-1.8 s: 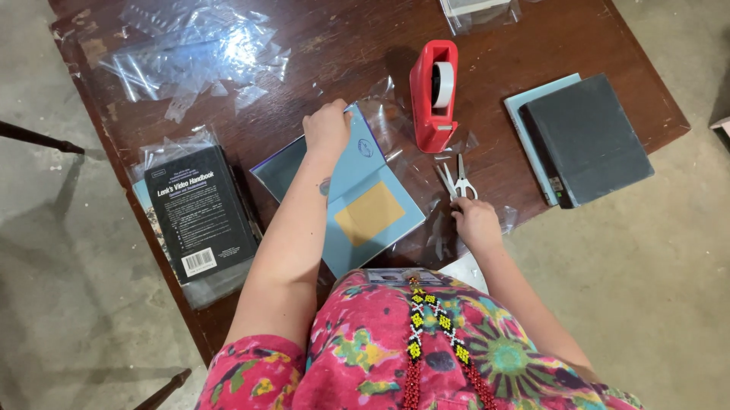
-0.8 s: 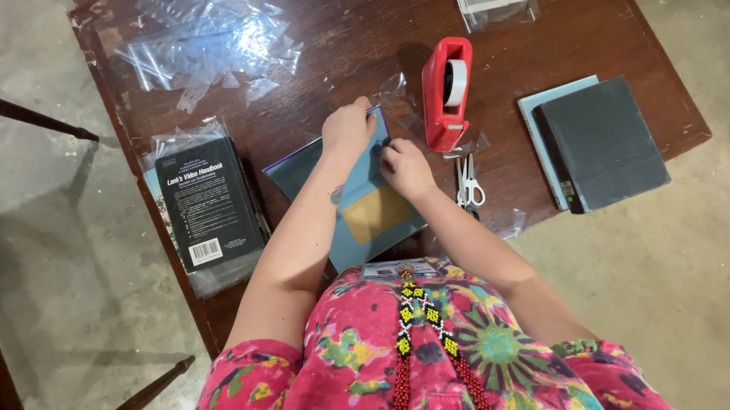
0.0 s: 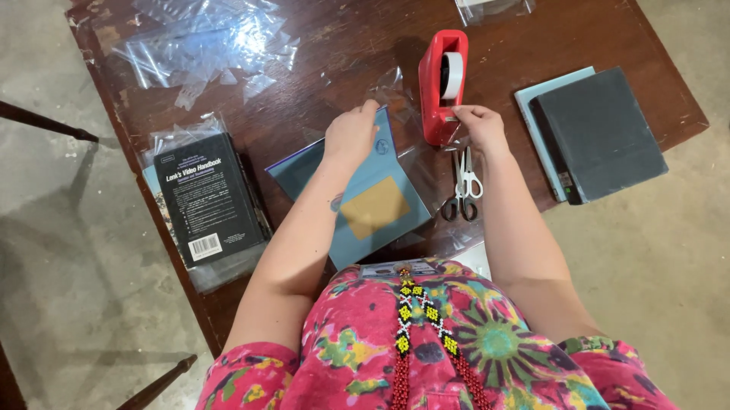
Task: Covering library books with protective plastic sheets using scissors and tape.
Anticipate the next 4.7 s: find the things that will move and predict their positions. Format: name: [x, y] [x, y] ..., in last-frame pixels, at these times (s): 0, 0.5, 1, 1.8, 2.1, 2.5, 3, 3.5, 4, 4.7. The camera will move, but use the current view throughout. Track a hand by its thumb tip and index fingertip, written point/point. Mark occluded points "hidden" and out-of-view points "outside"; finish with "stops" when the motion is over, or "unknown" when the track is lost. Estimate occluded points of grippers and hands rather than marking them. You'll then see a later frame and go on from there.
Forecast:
purple hardcover book in clear plastic: [354, 189] [354, 190] [356, 190] [355, 189] [356, 191] [371, 214] [373, 212] [362, 146] [363, 178] [347, 177]
strip of clear tape: hidden [452, 116] [450, 142] [384, 115] [386, 120] hidden hidden hidden hidden hidden
left hand: [375, 128]/[372, 111] [375, 130]/[372, 111] [374, 129]/[371, 111] [368, 128]/[373, 115] [374, 132]/[377, 117] [409, 177]/[408, 161] [364, 190]/[342, 190] [334, 151]/[331, 148] [391, 228]/[389, 212] [339, 129]/[344, 118]
right hand: [457, 109]/[454, 111] [457, 115]/[453, 122] [453, 143]/[450, 149] [379, 122]/[387, 122] [381, 126]/[408, 123] [420, 205]/[428, 204] [395, 229]/[400, 230] [392, 168]/[391, 150] [387, 217]/[375, 209] [464, 200]/[470, 190]

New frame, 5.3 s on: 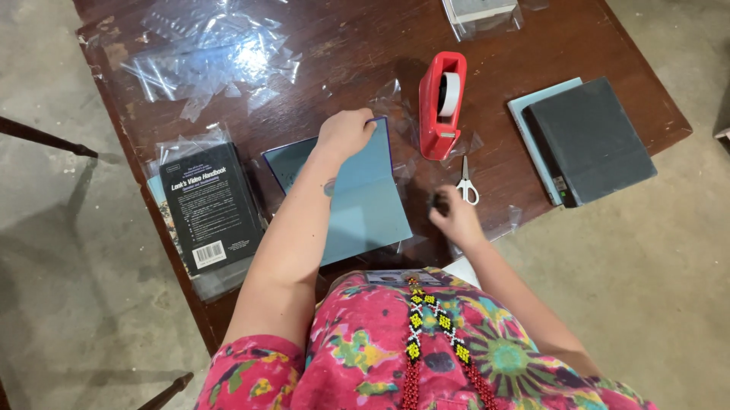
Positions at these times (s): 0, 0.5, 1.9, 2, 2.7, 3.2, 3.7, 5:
black-handled scissors: [440, 202] [393, 161] [466, 166] stops
right hand: [433, 209]/[441, 190] [393, 178]/[403, 161] [470, 183]/[475, 174] [460, 173]/[460, 162] [401, 159]/[407, 147] [404, 153]/[407, 150] [404, 153]/[411, 148] [439, 130]/[446, 127]

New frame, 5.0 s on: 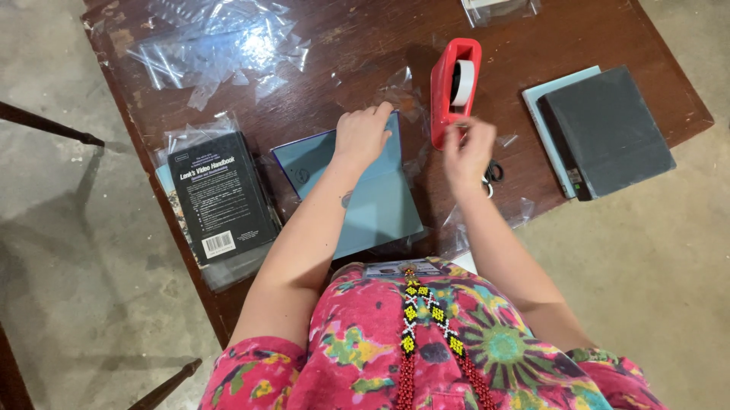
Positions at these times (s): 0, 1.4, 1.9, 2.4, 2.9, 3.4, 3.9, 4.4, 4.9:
purple hardcover book in clear plastic: [357, 184] [357, 186] [356, 187] [356, 187] [357, 189] [355, 185] [358, 185] [372, 171] [372, 161]
black-handled scissors: [493, 170] [493, 170] [493, 170] [493, 170] [493, 170] [493, 170] [493, 170] [493, 170] [497, 152]
strip of clear tape: hidden [460, 131] [395, 133] [393, 129] [392, 122] hidden hidden hidden hidden
left hand: [388, 133]/[385, 114] [386, 133]/[386, 112] [385, 133]/[385, 114] [382, 132]/[383, 117] [390, 133]/[386, 117] [303, 147]/[298, 140] [287, 158]/[282, 151] [302, 171]/[302, 164] [303, 170]/[301, 160]
right hand: [452, 126]/[458, 123] [462, 130]/[454, 141] [400, 136]/[401, 132] [397, 140]/[406, 98] [391, 128]/[402, 114] [394, 122]/[404, 117] [384, 119]/[389, 111] [355, 149]/[357, 138] [492, 176]/[504, 167]

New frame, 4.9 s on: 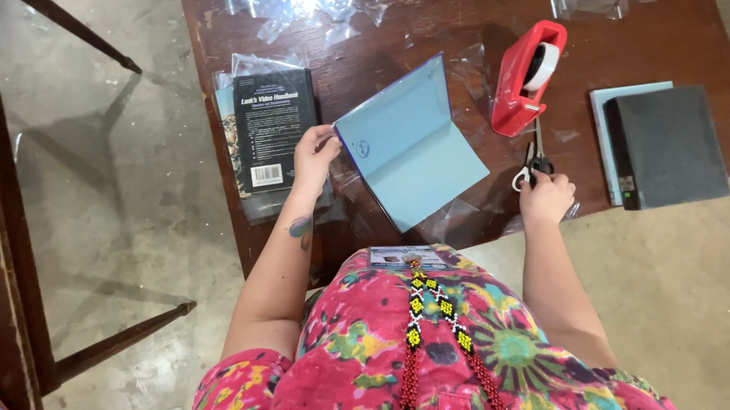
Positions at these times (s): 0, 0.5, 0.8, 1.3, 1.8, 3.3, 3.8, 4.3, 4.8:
black-handled scissors: [540, 157] [545, 159] [525, 157] [523, 167] [389, 211] [440, 165] [498, 188] stops
small white scissors: [525, 172] [525, 172] [525, 181] [507, 200] stops
left hand: [337, 141]/[336, 129] [318, 133]/[332, 131] [314, 136]/[327, 133] [319, 140]/[324, 133] [314, 138]/[321, 133] [341, 182]/[346, 145] [356, 177]/[347, 140] [349, 157]/[333, 137] [344, 134]/[342, 132]
right hand: [523, 182]/[537, 174] [529, 179]/[535, 176] [511, 175]/[517, 175] [517, 183]/[529, 186] [391, 213]/[397, 209] [456, 184]/[472, 169] [414, 171]/[424, 158] [371, 153]/[379, 155] [536, 125]/[553, 121]

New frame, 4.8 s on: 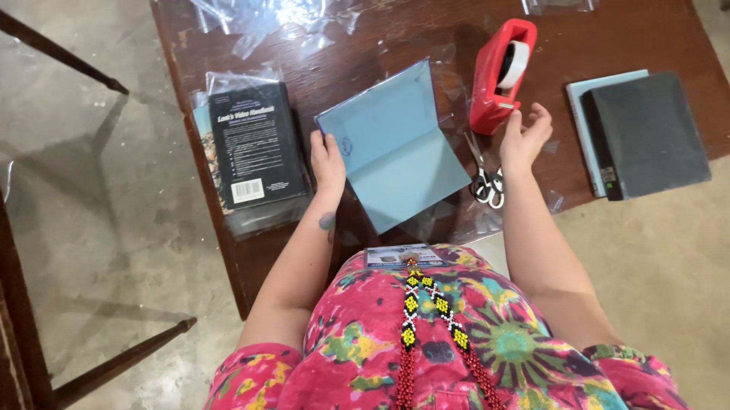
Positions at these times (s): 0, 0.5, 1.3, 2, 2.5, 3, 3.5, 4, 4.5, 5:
purple hardcover book in clear plastic: [391, 146] [386, 155] [391, 156] [386, 159] [388, 163] [402, 150] [419, 168] [418, 176] [427, 171] [406, 146]
strip of clear tape: hidden [496, 100] [499, 121] [355, 122] [375, 110] hidden hidden hidden hidden hidden
left hand: [331, 134]/[329, 132] [329, 129]/[328, 137] [334, 131]/[335, 135] [333, 133]/[335, 133] [339, 141]/[336, 147] [351, 119]/[347, 113] [375, 160]/[375, 156] [385, 181]/[371, 156] [391, 169]/[391, 170] [420, 178]/[394, 114]
right hand: [521, 110]/[538, 105] [505, 93]/[501, 102] [503, 121]/[493, 133] [358, 142]/[349, 98] [371, 119]/[379, 100] [396, 166]/[386, 148] [421, 233]/[431, 240] [441, 198]/[427, 209] [450, 183]/[447, 177] [441, 175]/[440, 161]

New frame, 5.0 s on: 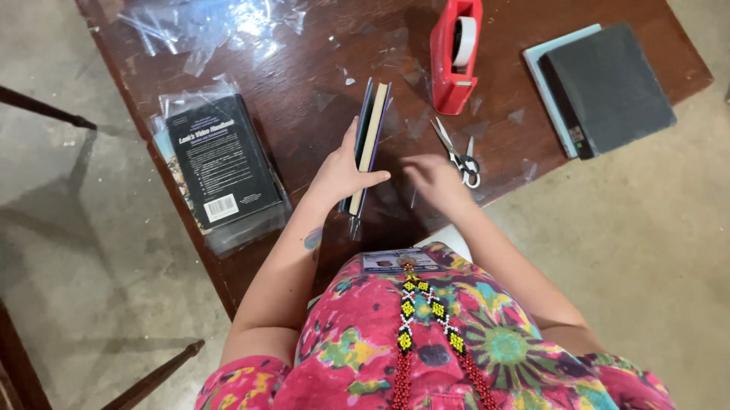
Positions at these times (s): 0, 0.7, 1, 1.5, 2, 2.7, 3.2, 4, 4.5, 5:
purple hardcover book in clear plastic: [367, 148] [385, 168] [383, 167] [398, 177] [376, 159] [363, 127] [348, 134] [343, 144] [327, 174] [322, 183]
black-handled scissors: [457, 158] [448, 161] [460, 163] [451, 178] [422, 167] [405, 138] [414, 141] [431, 141] [452, 163] [460, 171]
left hand: [385, 179]/[352, 117] [376, 171]/[344, 114] [351, 167]/[343, 117] [370, 161]/[357, 157] [341, 149]/[343, 141] [358, 177]/[341, 131] [358, 185]/[349, 141] [325, 186]/[322, 136] [302, 193]/[307, 158] [291, 201]/[306, 169]
right hand: [408, 172]/[405, 158] [457, 164]/[456, 148] [468, 177]/[471, 165] [442, 175]/[441, 173] [406, 168]/[416, 147] [402, 145]/[411, 121] [416, 148]/[420, 126] [428, 152]/[431, 140] [455, 177]/[449, 154] [479, 184]/[456, 161]

